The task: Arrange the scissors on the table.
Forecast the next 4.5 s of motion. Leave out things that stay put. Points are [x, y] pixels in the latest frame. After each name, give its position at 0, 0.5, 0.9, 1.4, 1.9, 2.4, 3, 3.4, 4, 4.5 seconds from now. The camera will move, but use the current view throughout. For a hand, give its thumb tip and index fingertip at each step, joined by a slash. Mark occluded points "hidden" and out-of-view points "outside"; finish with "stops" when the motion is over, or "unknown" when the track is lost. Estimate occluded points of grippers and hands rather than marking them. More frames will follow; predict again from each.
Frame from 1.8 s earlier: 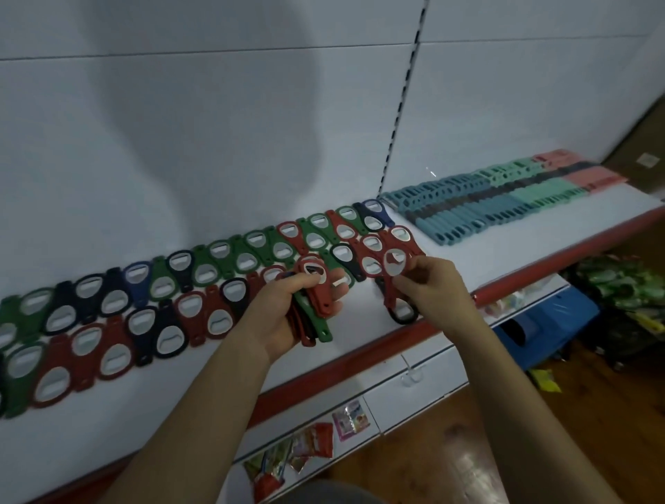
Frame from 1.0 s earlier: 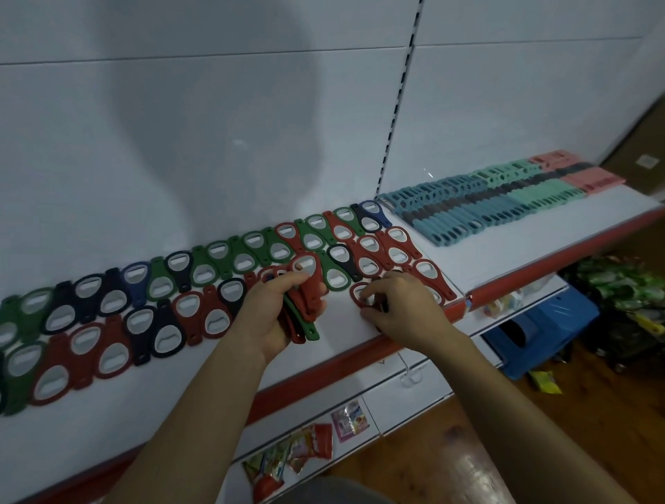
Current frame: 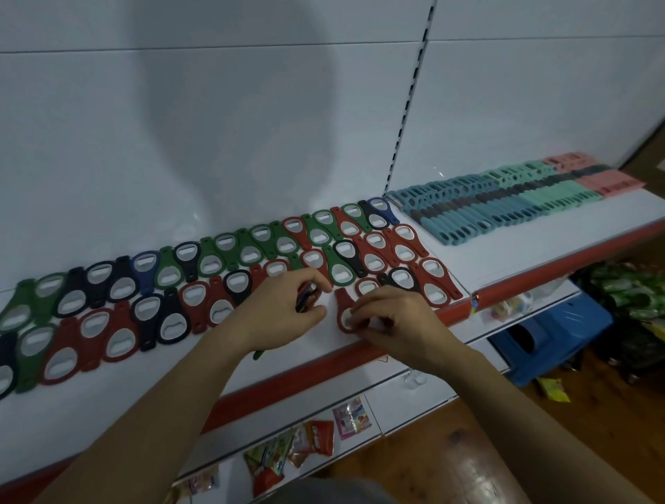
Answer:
red bottle opener: [346, 312] [356, 322] [366, 319] [369, 316] [364, 316] [364, 316] [364, 316] [364, 316] hidden hidden
red bottle opener: hidden hidden hidden hidden [332, 270] [349, 249] [337, 314] [343, 313] [338, 316] [338, 316]
green bottle opener: hidden hidden hidden hidden hidden [278, 295] hidden hidden [304, 297] [309, 294]
bunch of bottle openers: [304, 297] [339, 316] [350, 315] [353, 313] [320, 301] [280, 302] [310, 309] [325, 312] [285, 308] [250, 298]
left hand: [326, 304]/[331, 291] [354, 321]/[352, 303] [364, 315]/[363, 299] [366, 315]/[364, 298] [335, 261]/[345, 253] [296, 251]/[301, 263] [330, 324]/[327, 291] [347, 328]/[333, 299] [311, 285]/[322, 276] [272, 298]/[270, 295]
right hand: [361, 329]/[348, 321] [418, 285]/[414, 274] [420, 284]/[421, 271] [424, 288]/[421, 275] [341, 266]/[350, 236] [355, 233]/[354, 226] [356, 277]/[350, 271] [368, 284]/[360, 280] [322, 277]/[318, 259] [318, 292]/[316, 288]

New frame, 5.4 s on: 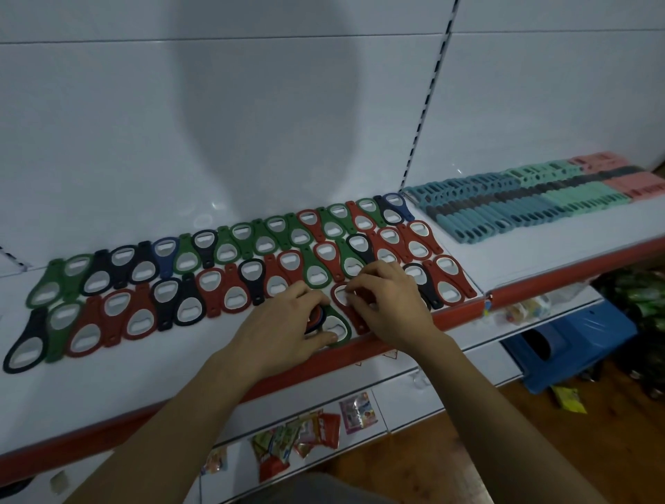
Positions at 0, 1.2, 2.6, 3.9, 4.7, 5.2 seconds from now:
green bottle opener: [334, 325] [308, 328] stops
black bottle opener: hidden [303, 279] [314, 316] [309, 313] stops
red bottle opener: hidden hidden hidden [283, 330] [300, 338] [298, 337]
bunch of bottle openers: [315, 317] [245, 278] [293, 315] [254, 328] [278, 333] [275, 331]
left hand: [339, 333]/[331, 298] [262, 266]/[268, 277] [314, 330]/[306, 301] [272, 335]/[273, 310] [296, 339]/[291, 314] [291, 332]/[290, 314]
right hand: [348, 293]/[348, 286] [314, 257]/[306, 258] [336, 283]/[335, 279] [304, 341]/[284, 329] [334, 322]/[324, 315] [359, 310]/[358, 295]

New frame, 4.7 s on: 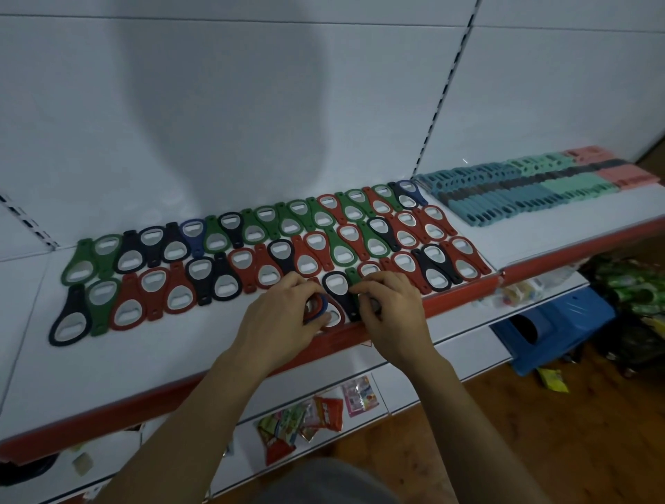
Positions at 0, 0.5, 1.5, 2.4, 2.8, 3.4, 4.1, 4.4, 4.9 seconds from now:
blue bottle opener: hidden [315, 302] [292, 282] [295, 304] [303, 302] stops
red bottle opener: hidden hidden hidden [270, 308] [279, 306] [274, 307] [277, 321] [285, 320] [284, 324]
bunch of bottle openers: [314, 307] [311, 304] [275, 300] hidden hidden hidden hidden hidden hidden
left hand: [332, 311]/[324, 288] [326, 305]/[324, 288] [287, 288]/[301, 275] [300, 320]/[288, 296] [309, 318]/[297, 292] [263, 310]/[272, 309] [275, 331]/[278, 303] [285, 332]/[279, 302] [270, 325]/[269, 303]
right hand: [366, 296]/[355, 290] [388, 284]/[386, 271] [303, 272]/[295, 258] [325, 274]/[315, 274] [326, 278]/[315, 276] [327, 281]/[318, 277] [326, 282]/[318, 280] [325, 283]/[317, 279] [322, 279]/[314, 270]

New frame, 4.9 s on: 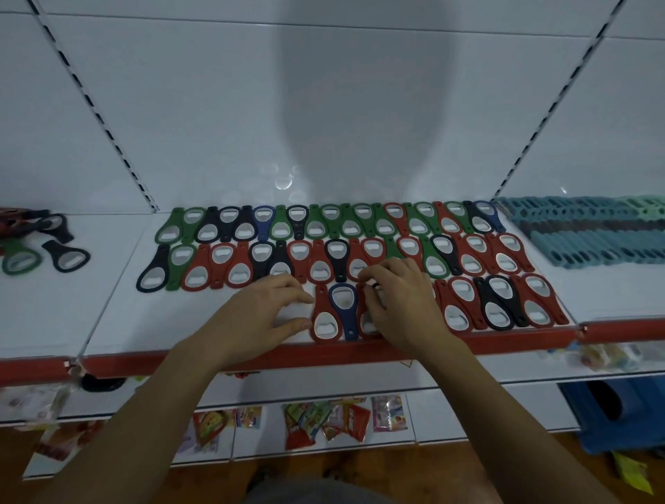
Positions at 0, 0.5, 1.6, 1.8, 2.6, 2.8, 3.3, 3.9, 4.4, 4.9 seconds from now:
left hand: [310, 319]/[314, 298] [113, 287]/[113, 249] outside outside outside outside outside outside outside outside
right hand: [370, 286]/[364, 276] [212, 248]/[213, 222] outside outside outside outside outside outside outside outside

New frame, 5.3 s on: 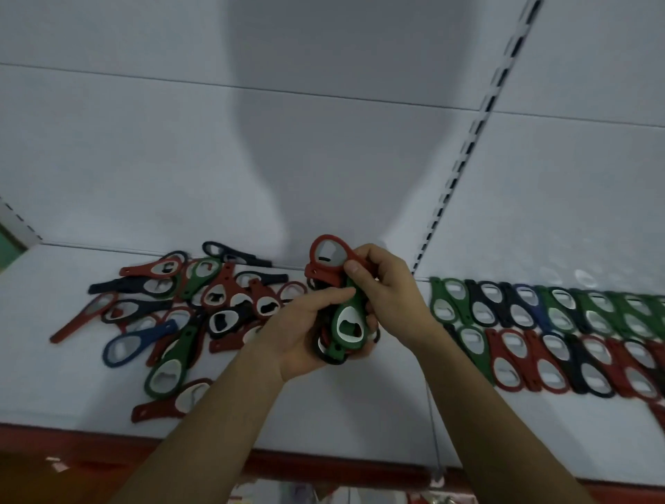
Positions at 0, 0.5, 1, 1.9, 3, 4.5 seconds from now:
red bottle opener: [335, 256] [556, 277] outside outside outside outside
green bottle opener: [349, 322] [507, 372] [612, 408] outside outside [662, 473]
bunch of bottle openers: [337, 322] [487, 359] [592, 407] outside [566, 399] [636, 444]
left hand: [363, 295]/[380, 293] [522, 357]/[528, 341] [631, 383]/[628, 382] outside [612, 385]/[598, 355] [659, 471]/[637, 428]
right hand: [349, 261]/[347, 271] [543, 285]/[530, 288] outside [664, 426]/[660, 418] outside outside/[652, 427]

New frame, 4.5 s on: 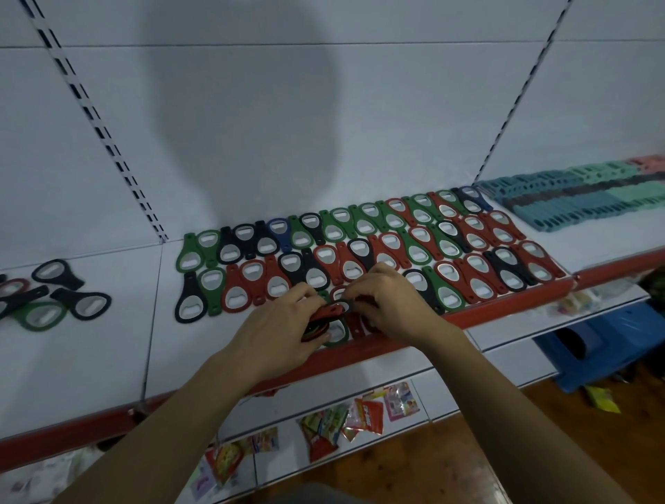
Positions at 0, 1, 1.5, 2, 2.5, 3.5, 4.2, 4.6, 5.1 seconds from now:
black bottle opener: hidden [296, 267] [286, 326] [296, 331] stops
red bottle opener: hidden [237, 267] [271, 287] [301, 306] [297, 302] [280, 337] [288, 337] stops
bunch of bottle openers: [323, 317] [239, 300] [274, 317] [292, 321] [288, 317] [255, 330] [265, 330] [240, 321] [193, 300]
left hand: [335, 331]/[328, 305] [266, 287]/[270, 273] [293, 328]/[288, 298] [311, 326]/[299, 304] [308, 325]/[301, 311] [278, 336]/[278, 303] [287, 334]/[287, 306] [263, 302]/[273, 283] [219, 296]/[215, 301]
right hand: [350, 301]/[343, 300] [319, 256]/[319, 246] [310, 288]/[307, 279] [333, 304]/[327, 295] [301, 297]/[290, 291] [306, 301]/[299, 292] [315, 309]/[308, 302] [273, 288]/[272, 259] [264, 273]/[253, 272]

